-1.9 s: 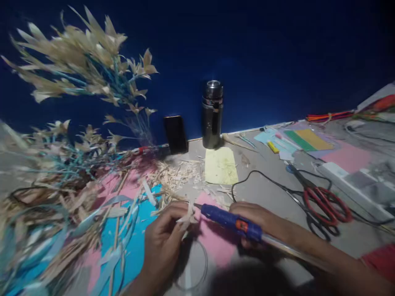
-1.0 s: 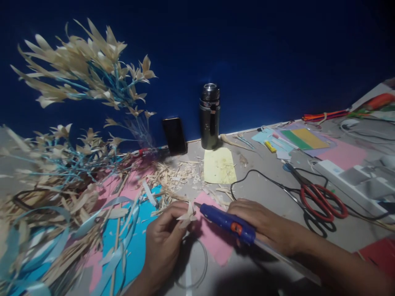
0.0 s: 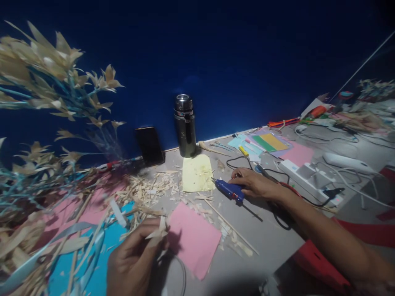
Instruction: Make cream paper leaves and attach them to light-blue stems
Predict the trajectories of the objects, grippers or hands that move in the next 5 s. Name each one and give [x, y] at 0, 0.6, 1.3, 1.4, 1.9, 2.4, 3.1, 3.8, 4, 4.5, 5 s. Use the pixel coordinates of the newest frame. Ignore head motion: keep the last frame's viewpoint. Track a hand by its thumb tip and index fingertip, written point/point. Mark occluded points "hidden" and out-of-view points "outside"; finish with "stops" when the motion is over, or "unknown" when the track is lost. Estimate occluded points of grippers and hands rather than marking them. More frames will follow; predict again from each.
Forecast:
small cream paper flower: [160, 231] [162, 241] [165, 248] [166, 250] [177, 254] [177, 254] [180, 246] [181, 247] [187, 249] [182, 257] [184, 258]
left hand: [162, 230]/[164, 234] [167, 241]/[166, 249] [165, 246]/[165, 250] [165, 247]/[167, 251] [168, 250]/[177, 252] [174, 250]/[173, 255] [169, 245]/[172, 252] [175, 246]/[176, 252] [171, 248]/[177, 255] [177, 253]/[172, 244] [179, 255]/[178, 247]
right hand: [241, 190]/[226, 187] [179, 240]/[182, 234] [178, 228]/[181, 233] [180, 236]/[187, 238] [196, 228]/[192, 234] [198, 231]/[195, 234] [192, 231]/[181, 238] [195, 228]/[186, 228] [197, 233]/[189, 233] [191, 255]/[174, 245] [194, 252]/[160, 245]

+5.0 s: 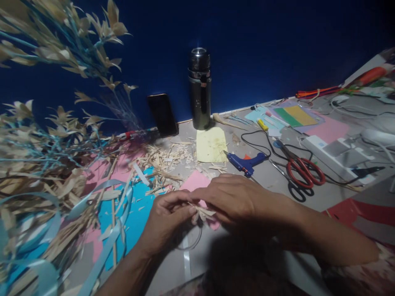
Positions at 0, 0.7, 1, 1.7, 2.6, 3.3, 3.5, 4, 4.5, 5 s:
small cream paper flower: [203, 210] [190, 201] [189, 200] [192, 199] [190, 195] [193, 198] [193, 198] [188, 194] [195, 194] [194, 197]
left hand: [198, 208]/[197, 203] [197, 205]/[189, 199] [194, 201]/[189, 198] [198, 202]/[196, 198] [195, 200]/[191, 196] [198, 199]/[194, 201] [198, 200]/[195, 202] [192, 194]/[189, 194] [193, 195]/[189, 187] [191, 197]/[194, 199]
right hand: [211, 207]/[182, 198] [205, 198]/[192, 181] [197, 193]/[189, 181] [203, 190]/[193, 177] [196, 196]/[191, 182] [197, 197]/[194, 182] [194, 197]/[193, 183] [198, 193]/[198, 179] [201, 189]/[200, 179] [200, 195]/[198, 184]

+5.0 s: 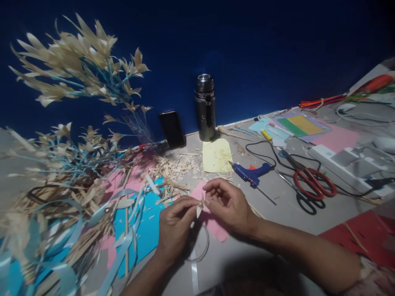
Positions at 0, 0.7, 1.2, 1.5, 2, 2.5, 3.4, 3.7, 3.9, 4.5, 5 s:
small cream paper flower: [201, 206] [192, 202] [187, 199] [182, 197] [181, 197] [189, 198] [197, 202] stops
left hand: [199, 206]/[202, 208] [195, 201]/[193, 212] [189, 201]/[187, 206] [186, 197]/[185, 207] [184, 196]/[184, 198] [189, 198]/[190, 201] [192, 201]/[195, 203] stops
right hand: [207, 204]/[205, 194] [209, 193]/[207, 185] [208, 189]/[209, 193] [208, 193]/[208, 197] [208, 195]/[208, 200] [205, 194]/[204, 193] [202, 199]/[204, 204] stops

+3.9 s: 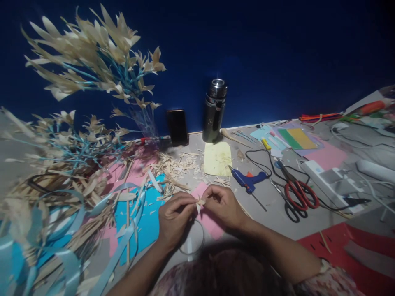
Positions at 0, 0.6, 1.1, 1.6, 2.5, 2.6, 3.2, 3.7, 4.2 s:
small cream paper flower: [200, 203] [201, 203] [201, 205] [187, 196] [180, 190] [180, 191] [169, 188] [162, 183] [157, 184]
left hand: [194, 203]/[197, 204] [195, 204]/[197, 206] [192, 204]/[199, 205] [187, 195]/[186, 197] [180, 188]/[178, 192] [181, 189]/[178, 193] [174, 185]/[167, 188] [163, 185]/[161, 188] [160, 183]/[158, 186]
right hand: [203, 202]/[205, 205] [206, 202]/[208, 206] [205, 202]/[206, 205] [205, 197]/[205, 202] [203, 200]/[204, 205] [203, 199]/[204, 206] [206, 194]/[206, 200] [199, 159]/[197, 154] [198, 160]/[198, 161]

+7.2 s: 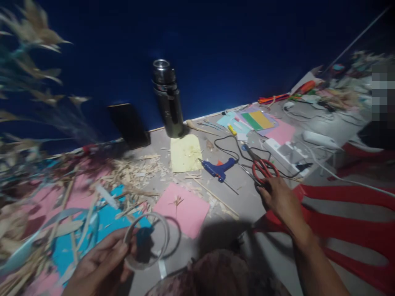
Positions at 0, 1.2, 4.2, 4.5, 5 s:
roll of white tape: [147, 241] [144, 240] [120, 248] [124, 250] [131, 249]
black-handled scissors: [259, 187] [259, 187] [231, 208] [182, 218] [178, 222]
short strip of white tape: hidden hidden [106, 237] [108, 241] [117, 244]
left hand: [135, 241]/[133, 231] [139, 216]/[144, 215] [101, 237]/[103, 240] [107, 239]/[103, 246] [111, 242]/[105, 250]
right hand: [261, 187]/[261, 182] [155, 237]/[159, 252] [227, 217]/[223, 209] [195, 220]/[192, 212] [187, 223]/[191, 217]

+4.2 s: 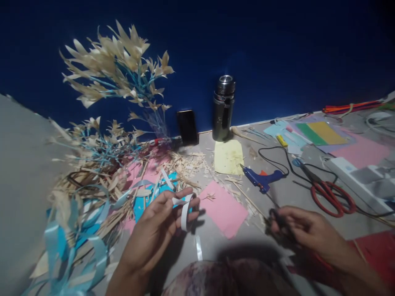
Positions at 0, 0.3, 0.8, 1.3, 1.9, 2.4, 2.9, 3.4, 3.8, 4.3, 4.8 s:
roll of white tape: [187, 212] [191, 215] [194, 216] [200, 213] [187, 218] [220, 227] [190, 228] [186, 236] hidden hidden hidden
black-handled scissors: [278, 219] [227, 211] [223, 212] [308, 216] [304, 209] stops
short strip of white tape: [178, 201] [181, 204] [185, 209] [177, 199] [164, 210] [163, 211] [163, 211] [195, 204] [203, 209] [204, 213] [204, 213]
left hand: [178, 200]/[175, 203] [182, 202]/[176, 207] [184, 205]/[177, 210] [181, 195]/[179, 192] [165, 200]/[160, 200] unknown
right hand: [271, 227]/[265, 218] [236, 218]/[234, 209] [229, 218]/[233, 213] [304, 219]/[315, 227] [313, 217]/[316, 217] [228, 220]/[228, 222] [199, 223]/[199, 224] [195, 208]/[199, 212] [198, 206]/[203, 213] [198, 209]/[203, 217] [197, 211]/[203, 218]

